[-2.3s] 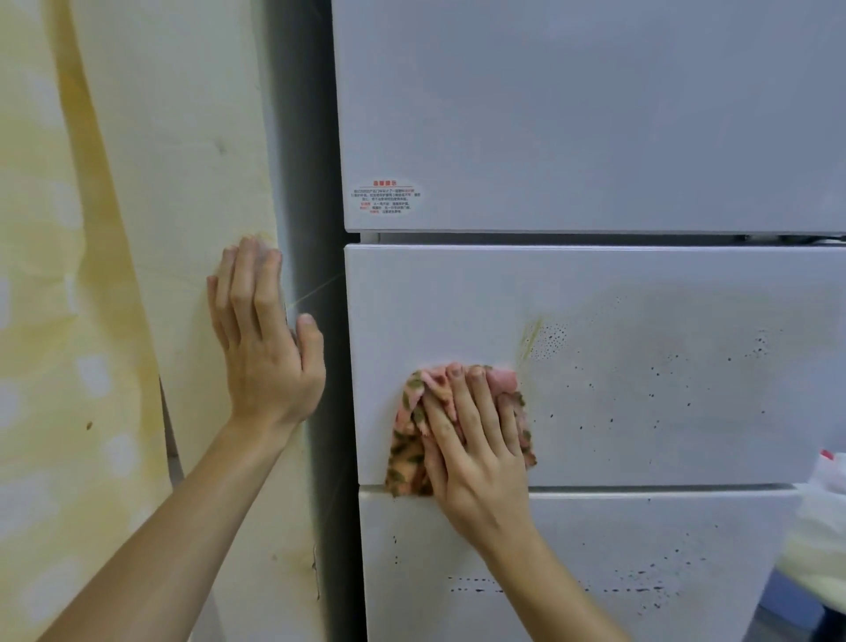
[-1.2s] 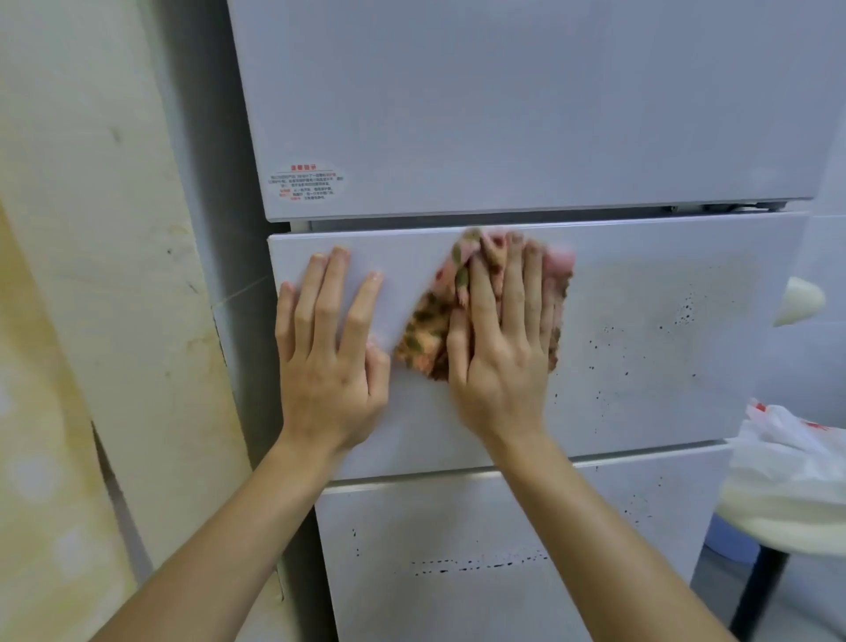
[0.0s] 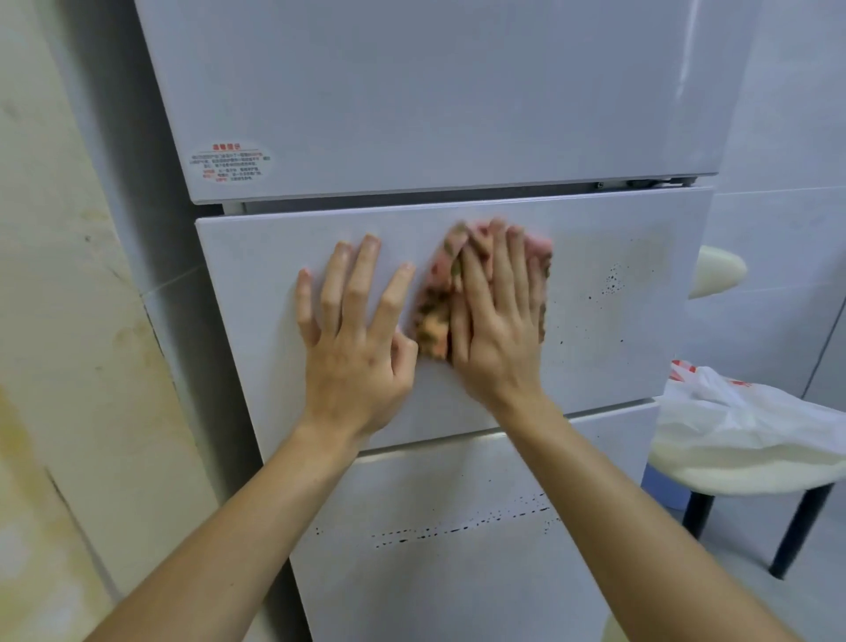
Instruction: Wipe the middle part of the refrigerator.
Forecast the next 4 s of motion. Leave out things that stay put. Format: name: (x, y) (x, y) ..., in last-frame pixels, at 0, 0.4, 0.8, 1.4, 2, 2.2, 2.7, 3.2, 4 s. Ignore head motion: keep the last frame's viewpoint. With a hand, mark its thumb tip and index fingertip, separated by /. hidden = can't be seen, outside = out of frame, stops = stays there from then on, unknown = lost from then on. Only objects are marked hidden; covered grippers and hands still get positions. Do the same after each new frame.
pink leaf-patterned cloth: (481, 290) (488, 382) (524, 245) (543, 297) (546, 376) (581, 248) (573, 366) (600, 333) (618, 361)
left hand: (384, 324)/(396, 259) (392, 322)/(401, 263) (394, 326)/(409, 265) (417, 323)/(432, 258) (439, 324)/(456, 256) (455, 320)/(472, 256) (489, 319)/(489, 253) (516, 315)/(509, 244) (522, 319)/(532, 242)
right hand: (466, 285)/(471, 238) (468, 380)/(474, 346) (514, 246)/(516, 201) (536, 290)/(542, 247) (530, 369)/(536, 327) (568, 256)/(586, 208) (557, 366)/(571, 317) (589, 330)/(614, 283) (610, 356)/(653, 317)

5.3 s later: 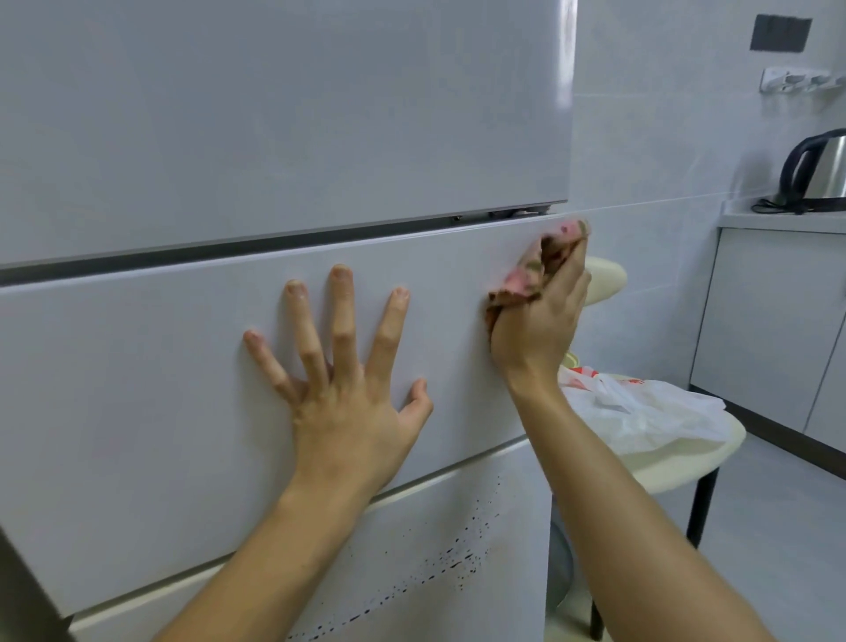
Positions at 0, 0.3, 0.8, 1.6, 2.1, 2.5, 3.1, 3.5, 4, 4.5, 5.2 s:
pink leaf-patterned cloth: (535, 271) (533, 396) (513, 306) (497, 295) (481, 381) (444, 352) (410, 328) (357, 448) (328, 329) (278, 424) (242, 464)
left hand: (408, 374)/(386, 284) (409, 373)/(386, 282) (369, 389)/(360, 299) (368, 393)/(362, 307) (369, 391)/(361, 304) (362, 394)/(354, 306) (252, 403)/(240, 319) (241, 410)/(232, 327) (164, 413)/(147, 340) (150, 421)/(134, 346) (97, 451)/(70, 376)
right hand: (524, 270)/(584, 237) (513, 398)/(571, 374) (509, 316)/(538, 270) (481, 304)/(504, 252) (455, 376)/(471, 317) (420, 355)/(439, 303) (380, 307)/(404, 252) (329, 443)/(340, 389) (307, 328)/(330, 271) (247, 423)/(239, 367) (208, 472)/(186, 415)

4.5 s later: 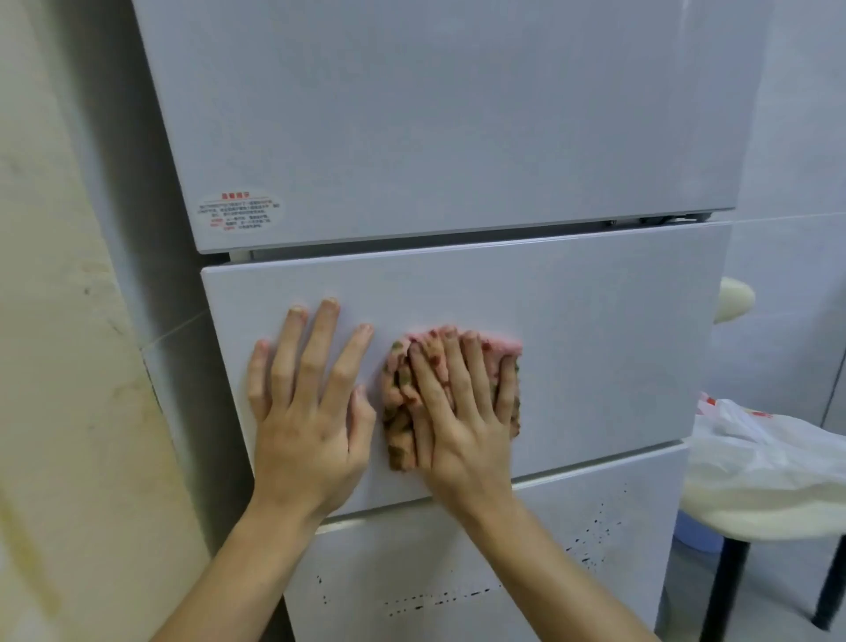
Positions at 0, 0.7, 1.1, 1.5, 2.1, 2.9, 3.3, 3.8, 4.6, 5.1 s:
pink leaf-patterned cloth: (449, 396) (416, 427) (354, 411) (354, 391) (325, 469) (287, 477) (237, 491) (287, 474) (237, 470) (284, 468)
left hand: (354, 380)/(355, 316) (314, 398)/(308, 335) (272, 413)/(262, 341) (251, 417)/(251, 353) (216, 413)/(206, 348) (179, 410)/(179, 360) (222, 430)/(273, 412) (195, 506)/(243, 477) (209, 396)/(281, 383) (220, 389)/(221, 383)
right hand: (420, 393)/(423, 342) (384, 430)/(378, 379) (323, 425)/(322, 370) (327, 395)/(315, 338) (309, 476)/(275, 421) (261, 487)/(236, 433) (235, 463)/(237, 394) (313, 361)/(342, 411) (328, 371)/(373, 469) (300, 394)/(320, 346)

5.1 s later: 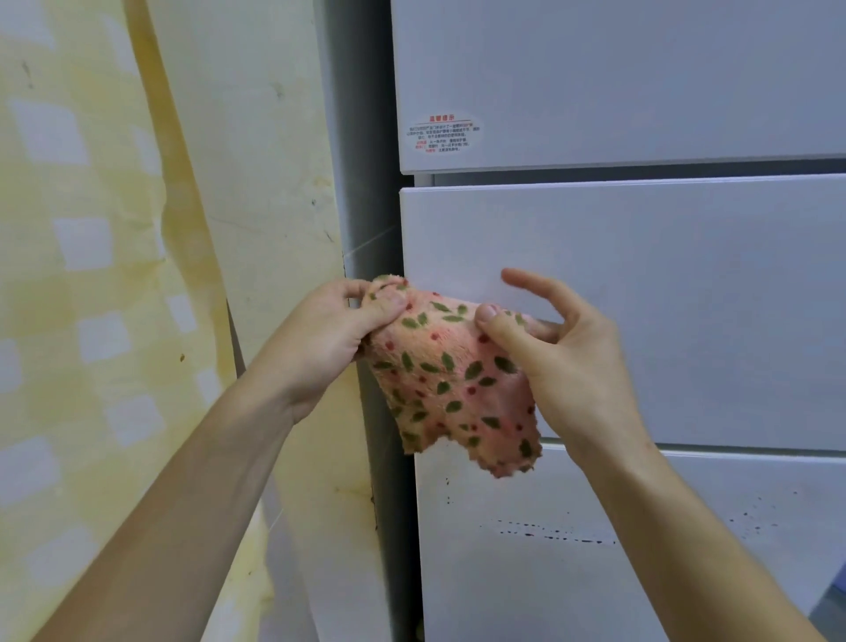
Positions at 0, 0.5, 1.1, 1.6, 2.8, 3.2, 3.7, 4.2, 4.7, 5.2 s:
pink leaf-patterned cloth: (452, 371) (452, 397) (462, 341) (451, 225) (537, 320) (558, 391) (619, 242) (638, 357) (664, 415) (774, 254)
left hand: (409, 293)/(400, 292) (414, 360)/(424, 318) (410, 297)/(403, 288) (348, 268)/(326, 213) (427, 308)/(419, 250) (459, 317)/(454, 263) (479, 310)/(494, 257) (521, 311)/(535, 264) (528, 311)/(541, 264) (606, 322)/(632, 268)
right hand: (480, 306)/(498, 267) (477, 358)/(492, 329) (441, 359)/(442, 316) (399, 244)/(417, 175) (475, 341)/(512, 278) (504, 403)/(538, 350) (556, 254)/(612, 185) (602, 359)/(622, 305) (624, 418)/(647, 371) (720, 266)/(786, 208)

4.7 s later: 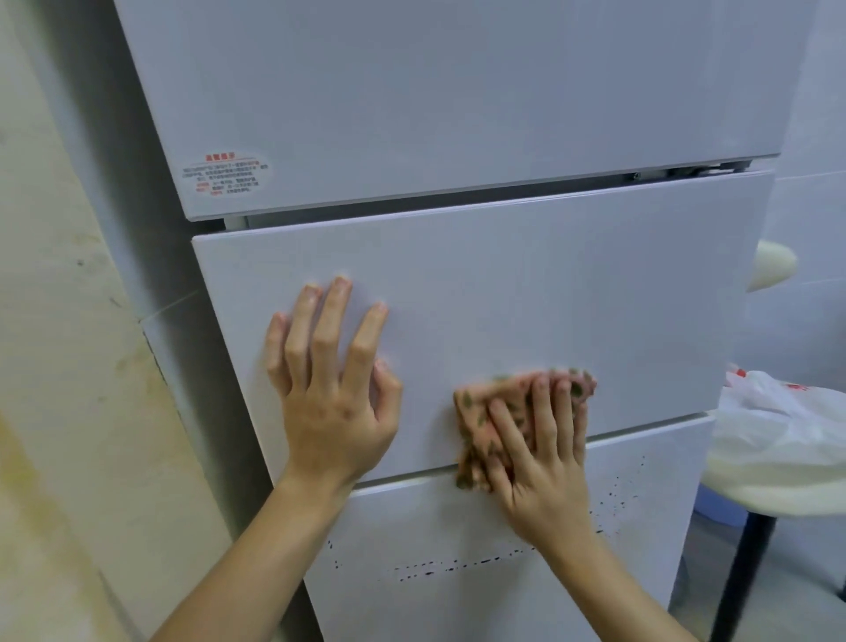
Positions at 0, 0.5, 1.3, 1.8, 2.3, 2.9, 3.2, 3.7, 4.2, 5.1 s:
pink leaf-patterned cloth: (520, 425) (572, 263) (610, 345) (688, 225) (682, 346) (702, 373) (720, 244) (695, 371) (533, 393) (544, 410)
left hand: (370, 349)/(371, 299) (448, 347)/(458, 292) (472, 342)/(476, 286) (495, 330)/(506, 276) (503, 328)/(513, 272) (501, 330)/(510, 271) (499, 327)/(509, 271) (494, 335)/(506, 278) (472, 350)/(495, 285) (415, 393)/(411, 329)
right hand: (489, 434)/(498, 386) (534, 280)/(573, 222) (581, 355)/(609, 302) (670, 231)/(702, 187) (667, 336)/(708, 296) (703, 372)/(722, 355) (726, 249)/(766, 238) (687, 374)/(746, 348) (489, 410)/(520, 353) (509, 421)/(522, 365)

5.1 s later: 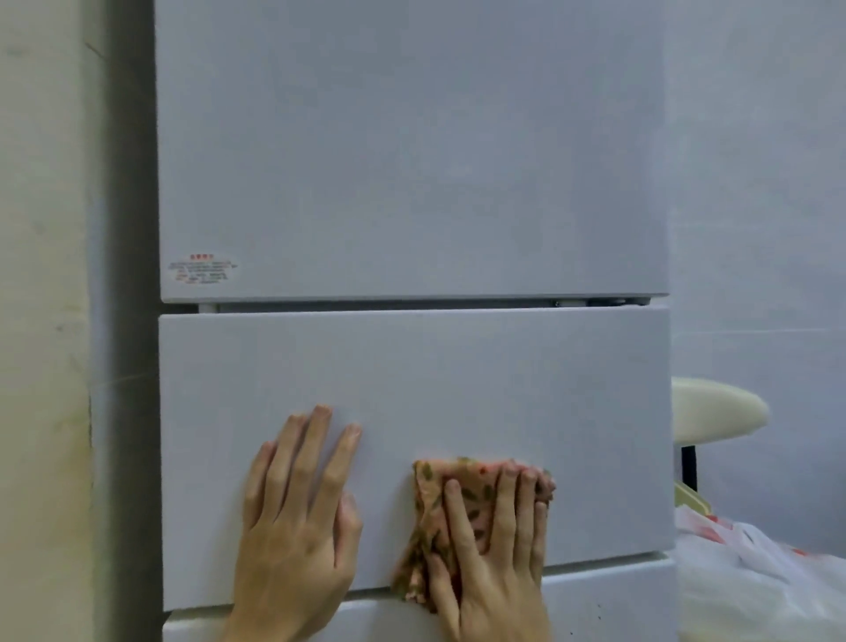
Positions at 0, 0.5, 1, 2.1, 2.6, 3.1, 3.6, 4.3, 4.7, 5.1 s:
pink leaf-patterned cloth: (476, 527) (514, 418) (577, 432) (371, 374) (264, 379) (194, 361) (278, 473) (606, 391) (290, 467) (213, 526)
left hand: (339, 492)/(344, 421) (329, 487)/(342, 421) (320, 464)/(326, 410) (219, 448)/(211, 390) (124, 430)/(100, 371) (82, 436)/(72, 361) (145, 454)/(137, 384) (230, 464)/(223, 399) (178, 473)/(187, 403) (141, 487)/(122, 421)
right hand: (438, 537)/(456, 474) (482, 437)/(518, 371) (551, 455)/(585, 380) (337, 374)/(362, 323) (256, 379)/(262, 321) (162, 373)/(172, 313) (286, 486)/(270, 426) (598, 395)/(631, 357) (261, 484)/(268, 425) (213, 549)/(188, 491)

